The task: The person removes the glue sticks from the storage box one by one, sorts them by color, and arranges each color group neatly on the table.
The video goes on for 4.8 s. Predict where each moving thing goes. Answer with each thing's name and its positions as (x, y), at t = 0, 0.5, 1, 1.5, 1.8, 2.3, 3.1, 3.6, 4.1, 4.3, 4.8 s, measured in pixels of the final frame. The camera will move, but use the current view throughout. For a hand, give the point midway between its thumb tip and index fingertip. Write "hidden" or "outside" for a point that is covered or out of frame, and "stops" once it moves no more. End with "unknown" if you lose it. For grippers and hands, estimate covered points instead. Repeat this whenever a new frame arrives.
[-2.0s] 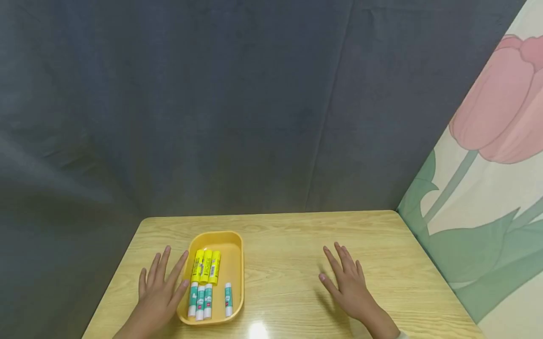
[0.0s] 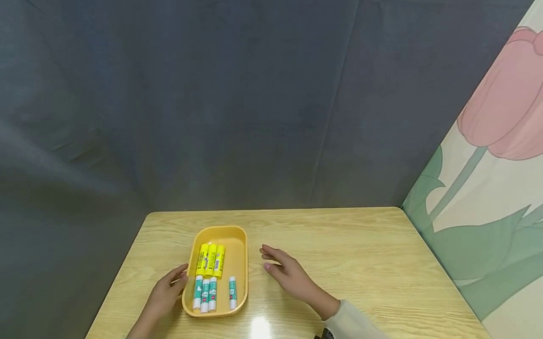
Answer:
right hand: (270, 255) (240, 254) (229, 254) (226, 258) stops

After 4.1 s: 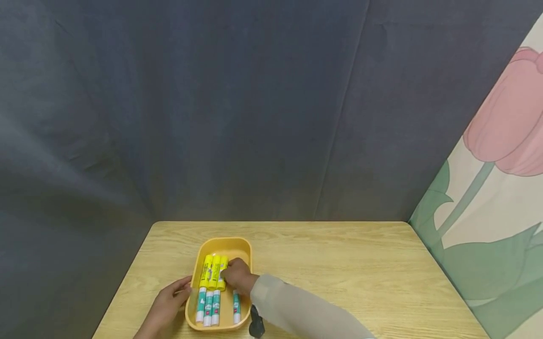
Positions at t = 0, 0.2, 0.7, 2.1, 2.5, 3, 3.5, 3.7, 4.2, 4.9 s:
yellow glue stick: (222, 272) (223, 271) (222, 271) (240, 252) (252, 249) (271, 259) (278, 266) (278, 268) (279, 270) (279, 273)
right hand: (230, 270) (229, 271) (227, 270) (248, 247) (257, 246) (277, 256) (284, 264) (284, 264) stops

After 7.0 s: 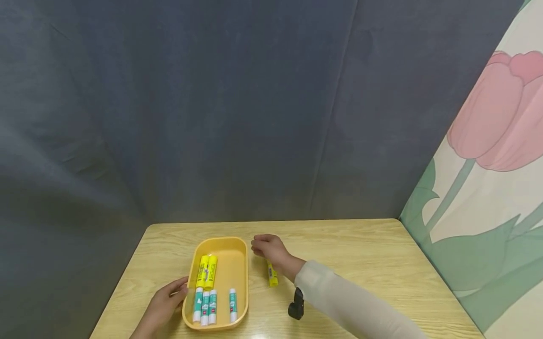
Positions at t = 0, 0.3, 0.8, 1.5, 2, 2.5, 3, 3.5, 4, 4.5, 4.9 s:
right hand: (260, 241) (246, 245) (229, 263) (224, 274) (223, 271) (219, 273) stops

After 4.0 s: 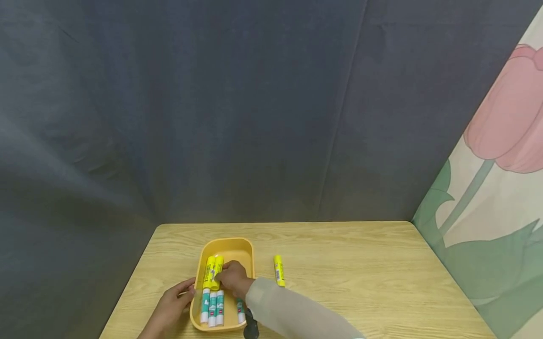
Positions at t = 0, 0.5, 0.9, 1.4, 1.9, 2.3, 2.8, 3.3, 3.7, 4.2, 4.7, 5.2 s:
yellow glue stick: (216, 273) (217, 273) (217, 273) (220, 262) (247, 244) (273, 245) (289, 256) (292, 265) stops
right hand: (224, 274) (223, 275) (223, 276) (227, 261) (254, 244) (281, 246) (295, 256) (300, 264) (298, 268) (297, 264) (296, 254) (288, 250)

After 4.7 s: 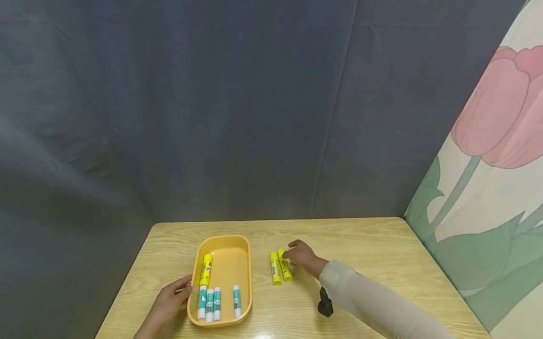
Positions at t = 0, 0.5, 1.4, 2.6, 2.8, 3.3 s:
right hand: (292, 250) (284, 246) (245, 246) (224, 270) (222, 271) unknown

